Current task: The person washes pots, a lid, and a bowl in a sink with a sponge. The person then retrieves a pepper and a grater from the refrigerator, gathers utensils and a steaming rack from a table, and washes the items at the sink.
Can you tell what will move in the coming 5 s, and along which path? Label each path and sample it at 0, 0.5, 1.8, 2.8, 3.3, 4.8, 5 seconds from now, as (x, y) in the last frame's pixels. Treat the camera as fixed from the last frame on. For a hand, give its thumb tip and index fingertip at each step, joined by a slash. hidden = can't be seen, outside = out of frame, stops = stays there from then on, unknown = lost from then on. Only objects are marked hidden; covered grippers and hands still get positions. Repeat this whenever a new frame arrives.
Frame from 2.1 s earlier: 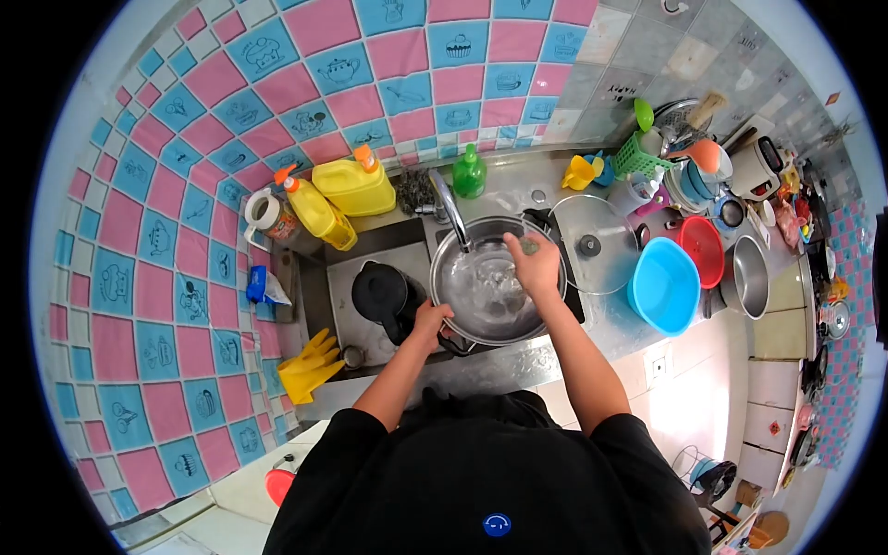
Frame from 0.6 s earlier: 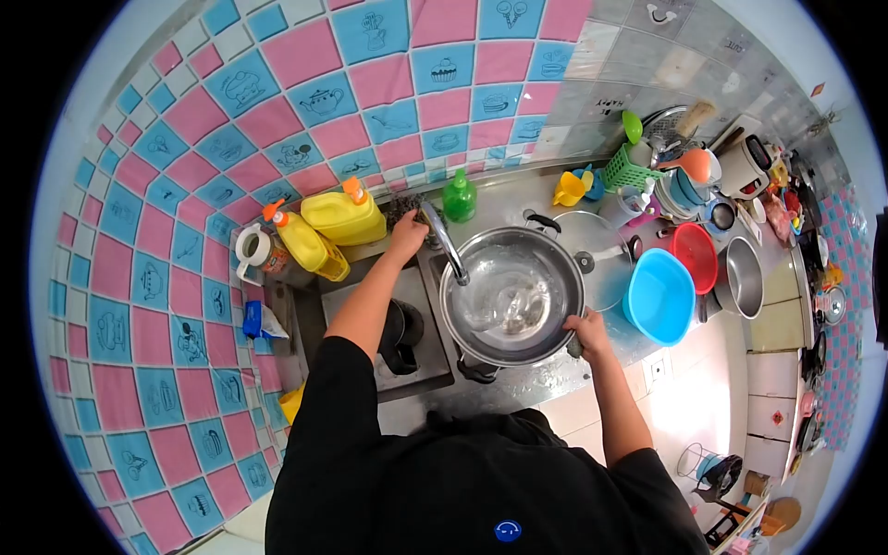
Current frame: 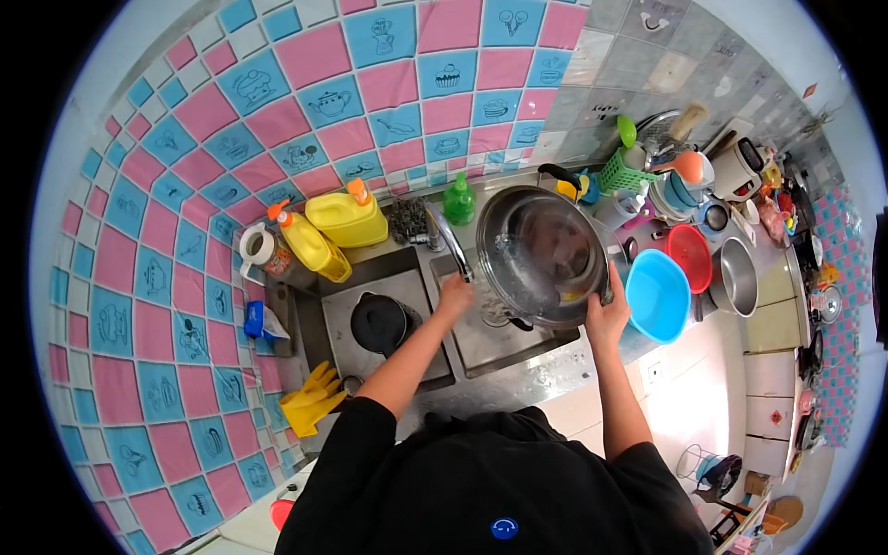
steel pot with black handles: (541, 257) (552, 256) (680, 297) (613, 307) (577, 358) stops
glass lid with black knob: hidden hidden (572, 274) (557, 399) (623, 395) (595, 373) (598, 371)
gray-green scouring sponge: (606, 291) (616, 319) (680, 373) (621, 402) (594, 413) (607, 414) (607, 413)
left hand: (471, 282)/(472, 274) (510, 287)/(505, 272) (527, 304)/(523, 289) (463, 392)/(470, 378) (530, 387)/(545, 375) (541, 404)/(539, 373) (537, 399)/(530, 380)
right hand: (600, 296)/(611, 263) (612, 311)/(632, 282) (698, 354)/(709, 339) (649, 339)/(667, 317) (604, 393)/(608, 384) (605, 400)/(610, 393) (603, 399)/(610, 393)

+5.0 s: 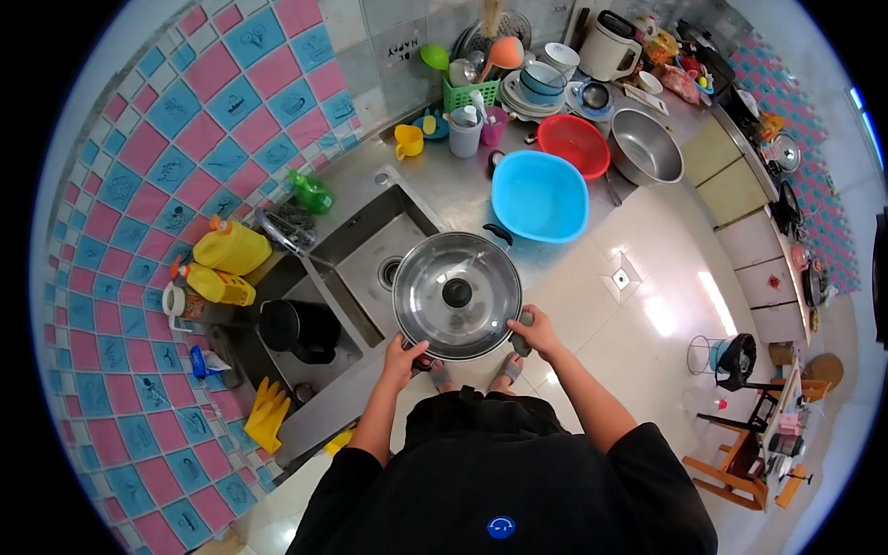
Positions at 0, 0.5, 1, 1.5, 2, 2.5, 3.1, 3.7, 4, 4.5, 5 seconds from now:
steel pot with black handles: (457, 296) (456, 269) (650, 220) (729, 218) (750, 172) (767, 160) (753, 95) (721, 54) stops
glass lid with black knob: (457, 293) (457, 262) (657, 213) (735, 212) (754, 168) (770, 157) (755, 92) (723, 50) stops
gray-green scouring sponge: (522, 336) (519, 336) (703, 297) (759, 272) (776, 207) (787, 190) (775, 113) (751, 90) (753, 98) (754, 126) (742, 137)
left hand: (425, 343)/(418, 328) (399, 300)/(399, 289) (641, 235)/(633, 218) (731, 208)/(726, 202) (747, 155)/(741, 148) (767, 146)/(765, 145) (750, 83)/(748, 82) (726, 52)/(725, 51) (729, 54)/(727, 56) (747, 114)/(744, 116) (738, 143)/(732, 145)
right hand: (508, 322)/(518, 313) (507, 321)/(514, 314) (702, 278)/(702, 276) (758, 258)/(760, 260) (775, 198)/(776, 200) (787, 183)/(787, 186) (774, 107)/(776, 110) (750, 87)/(750, 87) (753, 94)/(752, 94) (753, 120)/(750, 118) (743, 131)/(736, 131)

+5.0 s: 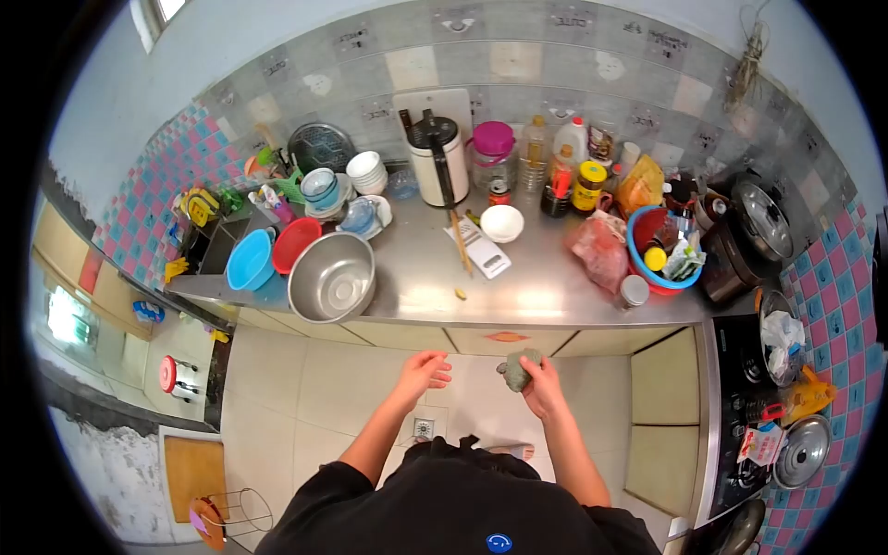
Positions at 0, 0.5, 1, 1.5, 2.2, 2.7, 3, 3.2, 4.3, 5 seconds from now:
gray-green scouring sponge: (519, 369) (387, 362) (383, 317) (426, 280) (411, 273) (387, 277) (393, 279) (409, 280) (344, 334) outside
white flat grater: (479, 247) (479, 247) (478, 246) (464, 247) (429, 256) (409, 260) (416, 263) (426, 264) (336, 300) (286, 554)
small green pepper: (473, 216) (473, 216) (473, 216) (473, 216) (473, 216) (464, 226) (483, 241) (499, 237) (432, 226) (236, 464)
left hand: (440, 357)/(445, 356) (360, 348)/(375, 350) (383, 310)/(388, 308) (425, 258)/(431, 268) (420, 253)/(428, 256) (397, 258)/(405, 260) (404, 260)/(409, 262) (420, 263)/(421, 263) (339, 310)/(335, 306) outside
right hand: (524, 359)/(522, 351) (381, 355)/(396, 346) (469, 270)/(489, 256) (478, 260)/(487, 232) (449, 225)/(454, 214) (464, 229)/(462, 229) (482, 237)/(485, 232) (501, 229)/(500, 230) (430, 223)/(432, 219) (234, 473)/(229, 466)

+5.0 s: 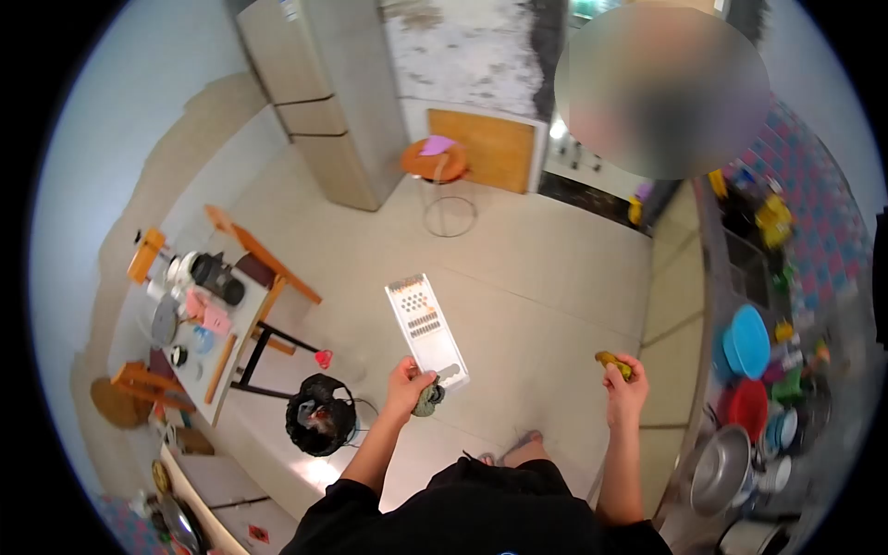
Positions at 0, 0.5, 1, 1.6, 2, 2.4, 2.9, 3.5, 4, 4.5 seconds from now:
gray-green scouring sponge: (427, 400) (328, 311) (260, 247) (239, 189) (238, 156) (231, 142) (245, 114) (240, 114) (248, 100) (262, 81)
white flat grater: (426, 330) (308, 265) (244, 223) (227, 179) (232, 147) (231, 131) (252, 101) (253, 100) (264, 87) (278, 64)
small green pepper: (615, 364) (405, 214) (286, 184) (284, 132) (268, 111) hidden hidden hidden (265, 95) (278, 62)
beige upper refrigerator door: (284, 53) (284, 53) (284, 53) (284, 53) (284, 48) (307, 39) (326, 38) (340, 47) (321, 59) (321, 59)
left hand: (433, 374)/(430, 364) (325, 291)/(319, 287) (257, 237)/(253, 237) (237, 184)/(233, 185) (238, 151)/(235, 152) (232, 138)/(231, 138) (249, 109)/(249, 108) (246, 108)/(246, 108) (253, 97)/(255, 96) (267, 77)/(270, 74)
right hand: (611, 366)/(619, 357) (404, 213)/(404, 210) (282, 181)/(284, 183) (281, 135)/(282, 132) (270, 110)/(269, 107) (282, 101)/(284, 99) (284, 101)/(287, 101) (274, 108)/(278, 106) (260, 94)/(265, 91) (273, 63)/(274, 62)

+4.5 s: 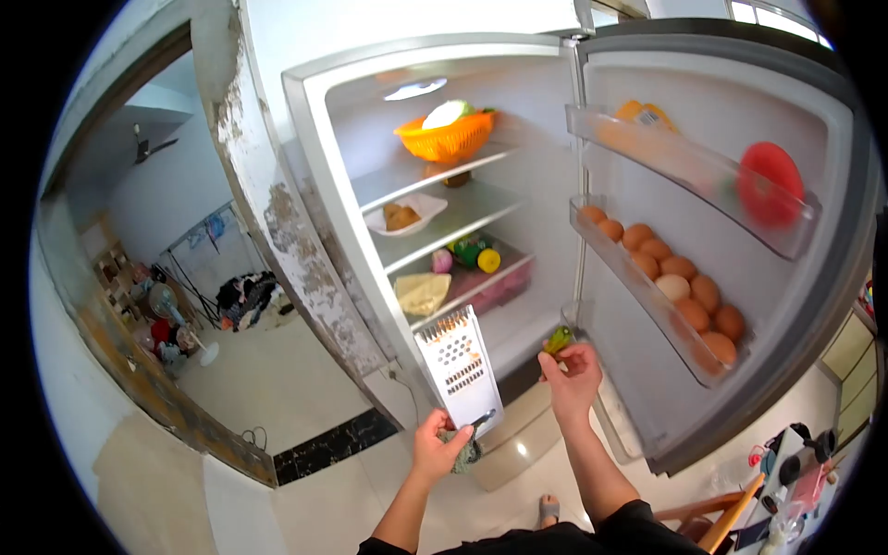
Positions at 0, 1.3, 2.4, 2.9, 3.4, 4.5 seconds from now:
gray-green scouring sponge: (465, 452) (522, 430) outside (455, 550) (445, 544) (681, 384)
white flat grater: (459, 372) (529, 360) (474, 505) (467, 490) (413, 479) (688, 353)
beige upper refrigerator door: (701, 250) (701, 250) (672, 360) (549, 343) (491, 326) (595, 250)
left hand: (470, 428)/(461, 418) (530, 406)/(524, 400) (465, 538)/(464, 531) (464, 529)/(461, 522) (439, 521)/(429, 514) (687, 364)/(685, 366)
right hand: (542, 356)/(559, 349) (674, 373)/(684, 353) (621, 503)/(657, 487) (552, 496)/(577, 482) (507, 483)/(515, 464) (706, 383)/(696, 386)

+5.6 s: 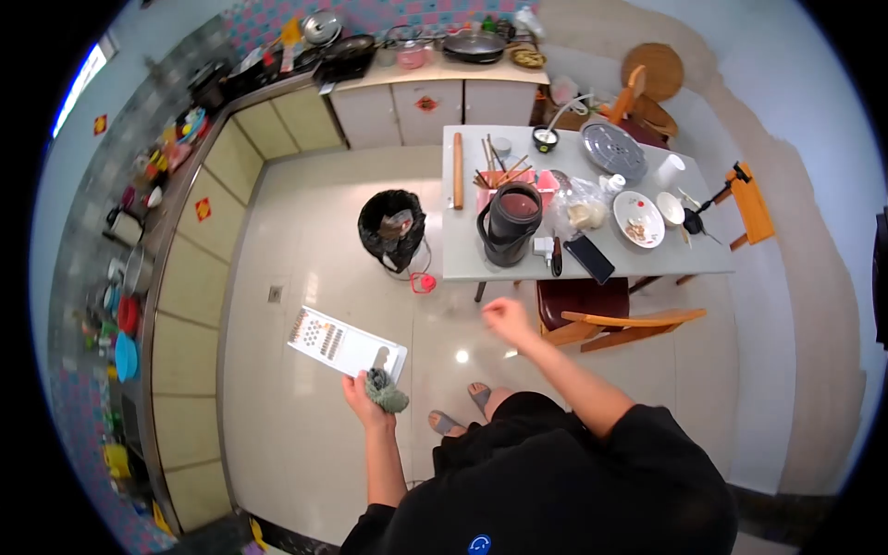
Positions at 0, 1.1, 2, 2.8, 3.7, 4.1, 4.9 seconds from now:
gray-green scouring sponge: (386, 393) (521, 285) (639, 228) (667, 267) (709, 322) (724, 286) (730, 283)
white flat grater: (347, 347) (497, 201) (627, 165) (642, 200) hidden hidden hidden
steel skimmer with black handle: hidden (617, 175) (611, 181) (637, 224) (692, 285) (711, 255) (719, 258)
round perforated steaming rack: (613, 150) (613, 150) (613, 150) (653, 138) (711, 246) (705, 225) (703, 222)
small metal fork: hidden (712, 235) (712, 235) (712, 235) (712, 235) (712, 235) (702, 197)
left hand: (360, 373)/(356, 362) (510, 255)/(500, 237) (634, 198)/(625, 188) (657, 235)/(647, 231) (708, 292)/(695, 287) (720, 259)/(706, 253) (723, 257)/(709, 252)
right hand: (485, 313)/(484, 309) (622, 233)/(613, 227) (682, 193)/(679, 200) (676, 171)/(676, 173) (738, 264)/(733, 262) (749, 238)/(740, 238) (717, 206)/(717, 204)

